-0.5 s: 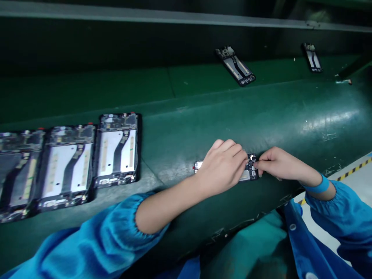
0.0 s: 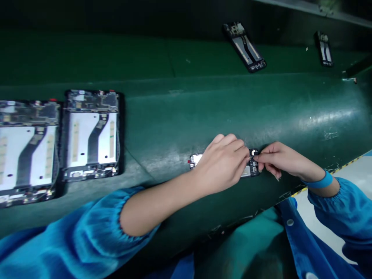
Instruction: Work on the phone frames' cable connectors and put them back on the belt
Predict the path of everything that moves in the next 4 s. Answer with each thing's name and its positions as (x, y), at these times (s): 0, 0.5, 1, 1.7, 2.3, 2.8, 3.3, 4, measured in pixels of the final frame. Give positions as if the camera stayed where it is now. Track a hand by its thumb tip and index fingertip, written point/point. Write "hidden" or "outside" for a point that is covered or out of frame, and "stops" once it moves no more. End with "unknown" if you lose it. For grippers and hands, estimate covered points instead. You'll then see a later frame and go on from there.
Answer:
left hand: (190, 158)/(184, 162) (188, 156)/(183, 161) (187, 151)/(185, 154) (188, 175)/(194, 156) (189, 178)/(195, 155) (187, 174)/(189, 157) (189, 175)/(190, 162) (153, 155)/(154, 158)
right hand: (195, 159)/(201, 172) (195, 157)/(201, 167) (195, 157)/(201, 167) (206, 166)/(198, 167) (203, 148)/(206, 161) (202, 138)/(207, 154) (193, 154)/(201, 165) (193, 155)/(199, 166)

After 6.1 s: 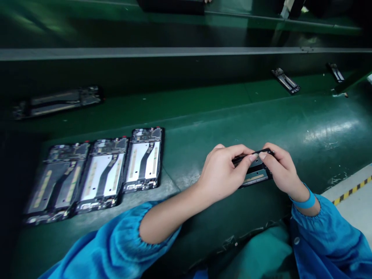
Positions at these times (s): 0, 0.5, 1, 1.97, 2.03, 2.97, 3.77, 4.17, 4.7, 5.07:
open phone frame with black cable: (245, 170) (245, 168) (242, 161) (230, 85) stops
open phone frame with black cable: (58, 102) (58, 102) (58, 102) (180, 110) (183, 111) (238, 172) (225, 172) (220, 170) stops
left hand: (195, 157)/(197, 161) (195, 156)/(197, 160) (187, 146)/(189, 145) unknown
right hand: (201, 155)/(209, 166) (202, 154)/(210, 166) (194, 143)/(197, 153) (177, 120)/(174, 122) (171, 123)/(170, 128) (198, 178)/(208, 174) (200, 172)/(207, 182) stops

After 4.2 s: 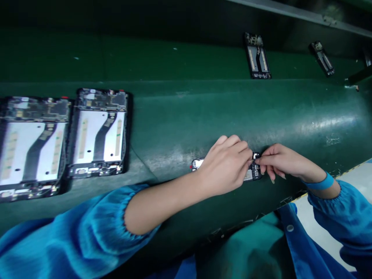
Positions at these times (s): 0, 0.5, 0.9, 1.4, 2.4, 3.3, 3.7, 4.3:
left hand: (190, 160)/(186, 165) (189, 156)/(187, 161) (192, 153)/(189, 156) (190, 184)/(194, 161) (189, 182)/(192, 159) (162, 157)/(163, 158) (158, 155)/(159, 160) (161, 154)/(162, 160)
right hand: (195, 162)/(203, 175) (196, 160)/(202, 173) (194, 161)/(205, 172) (208, 172)/(199, 170) (206, 148)/(206, 158) (195, 157)/(201, 167) stops

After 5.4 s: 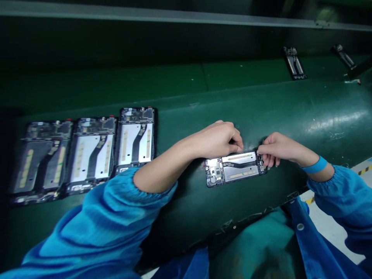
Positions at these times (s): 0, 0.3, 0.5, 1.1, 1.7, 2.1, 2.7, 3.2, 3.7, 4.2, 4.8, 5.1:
open phone frame with black cable: (236, 168) (235, 167) (234, 166) (231, 162) (232, 165) (241, 168) (269, 169) (256, 146) (256, 65) (244, 33) stops
open phone frame with white backing: (137, 139) (137, 139) (137, 139) (137, 139) (137, 139) (137, 139) (137, 139) (137, 139) (180, 135) (234, 155) (233, 171) (232, 169)
left hand: (181, 151)/(184, 156) (181, 151)/(183, 156) (185, 150)/(187, 155) (177, 153)/(179, 157) (191, 147)/(193, 154) (190, 151)/(186, 153) (203, 147)/(204, 152) (189, 131)/(194, 121) (104, 122)/(93, 111) (165, 155)/(152, 144) (180, 172)/(177, 156) (191, 154)/(189, 156)
right hand: (200, 154)/(204, 161) (200, 155)/(204, 162) (199, 155)/(204, 162) (199, 157)/(204, 163) (199, 156)/(204, 162) (205, 145)/(206, 152) (208, 148)/(212, 157) (208, 127)/(212, 135) (182, 89)/(187, 88) (193, 145)/(202, 145) (193, 166)/(207, 166) (194, 172)/(209, 170)

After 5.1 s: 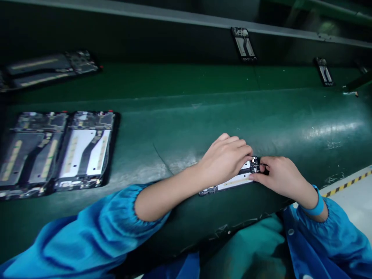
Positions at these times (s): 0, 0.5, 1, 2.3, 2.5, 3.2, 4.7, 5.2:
left hand: (190, 158)/(187, 160) (194, 159)/(188, 164) (191, 164)/(186, 168) (189, 159)/(188, 164) (190, 158)/(188, 162) (188, 192)/(194, 164) stops
right hand: (192, 176)/(206, 175) (191, 178)/(207, 179) (195, 168)/(201, 179) (194, 166)/(202, 175) (194, 165)/(203, 175) (206, 162)/(210, 173) (200, 154)/(204, 165) (200, 155)/(203, 165)

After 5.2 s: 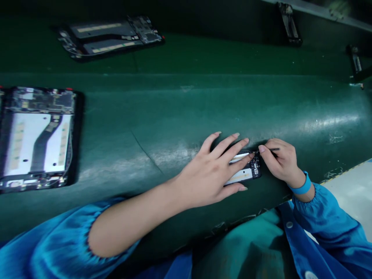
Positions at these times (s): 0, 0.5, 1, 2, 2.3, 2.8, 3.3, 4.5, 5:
open phone frame with white backing: (228, 170) (228, 170) (230, 170) (229, 166) (228, 165) (231, 170) (234, 178) (267, 118) (272, 80)
open phone frame with black cable: (109, 37) (109, 37) (109, 37) (109, 37) (109, 37) (109, 37) (109, 37) (248, 70) (243, 101)
left hand: (186, 186)/(192, 159) (186, 185)/(192, 159) (186, 183)/(189, 160) (154, 158)/(156, 162) (154, 155)/(156, 161) (179, 150)/(182, 158) (186, 153)/(181, 154) (149, 82)/(144, 59) (145, 94)/(115, 41)
right hand: (201, 149)/(204, 160) (200, 148)/(203, 161) (195, 155)/(204, 165) (195, 157)/(200, 168) (194, 157)/(200, 167) (193, 158)/(199, 166) (194, 155)/(197, 164) (219, 99)/(220, 111) (203, 83)/(206, 77)

